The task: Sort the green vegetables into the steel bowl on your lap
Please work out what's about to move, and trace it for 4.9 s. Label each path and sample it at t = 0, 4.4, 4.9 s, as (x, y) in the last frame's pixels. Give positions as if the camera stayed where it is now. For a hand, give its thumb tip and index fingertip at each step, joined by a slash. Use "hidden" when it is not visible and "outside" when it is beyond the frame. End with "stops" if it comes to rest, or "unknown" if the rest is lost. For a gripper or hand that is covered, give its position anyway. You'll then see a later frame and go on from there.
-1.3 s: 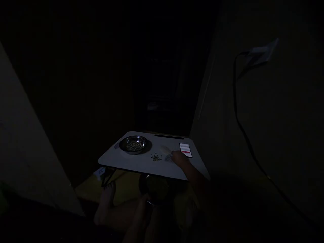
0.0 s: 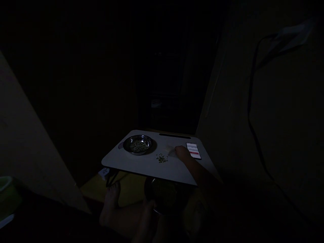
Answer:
left hand: (117, 188)/(117, 185) (145, 200)/(142, 189) unknown
right hand: (177, 152)/(176, 152) (175, 159)/(173, 159) (174, 160)/(174, 160)

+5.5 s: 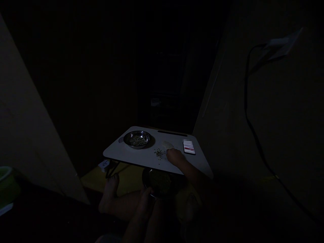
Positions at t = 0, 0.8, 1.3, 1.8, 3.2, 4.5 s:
left hand: (116, 181)/(118, 177) (116, 179)/(119, 177) (130, 184)/(132, 181) (122, 179)/(121, 174) (116, 180)/(118, 177) (117, 181)/(119, 179)
right hand: (168, 155)/(169, 155) (165, 158)/(165, 158) (162, 165)/(161, 164) (174, 154)/(175, 155) (169, 154)/(169, 155) (168, 154)/(168, 154)

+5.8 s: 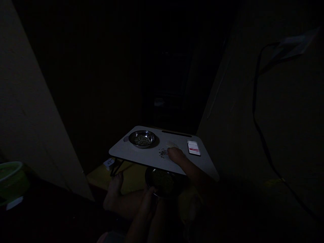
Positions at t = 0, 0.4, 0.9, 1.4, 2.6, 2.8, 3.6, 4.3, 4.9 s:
right hand: (169, 153)/(169, 154) (168, 154)/(168, 153) (164, 153)/(165, 152) (162, 154)/(161, 154) (161, 165)/(162, 162) (167, 162)/(167, 160) (180, 156)/(181, 154) (186, 154)/(186, 154) (179, 154)/(178, 154)

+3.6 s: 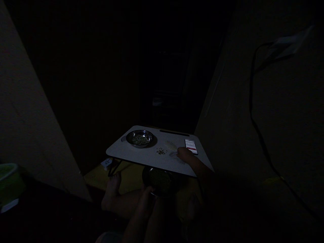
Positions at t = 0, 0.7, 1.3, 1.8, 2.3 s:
left hand: (156, 188)/(155, 181) (121, 178)/(120, 176) (120, 178)/(121, 176) (121, 178)/(121, 176) (132, 173)/(137, 171)

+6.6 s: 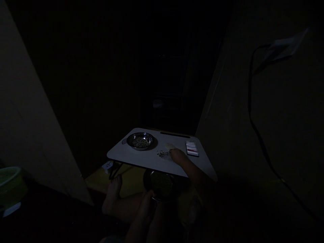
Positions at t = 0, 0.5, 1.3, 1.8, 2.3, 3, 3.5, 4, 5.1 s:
left hand: (130, 170)/(134, 168) (140, 184)/(139, 178) (158, 192)/(155, 184) (124, 185)/(121, 180) (157, 192)/(155, 182) unknown

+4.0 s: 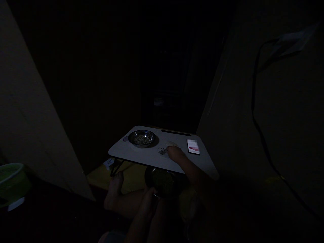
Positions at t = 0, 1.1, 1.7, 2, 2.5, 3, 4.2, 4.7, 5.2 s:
left hand: (147, 183)/(149, 179) (149, 185)/(149, 180) (157, 188)/(154, 182) (159, 189)/(157, 179) (159, 188)/(156, 181) (158, 189)/(155, 181) (159, 188)/(159, 181) unknown

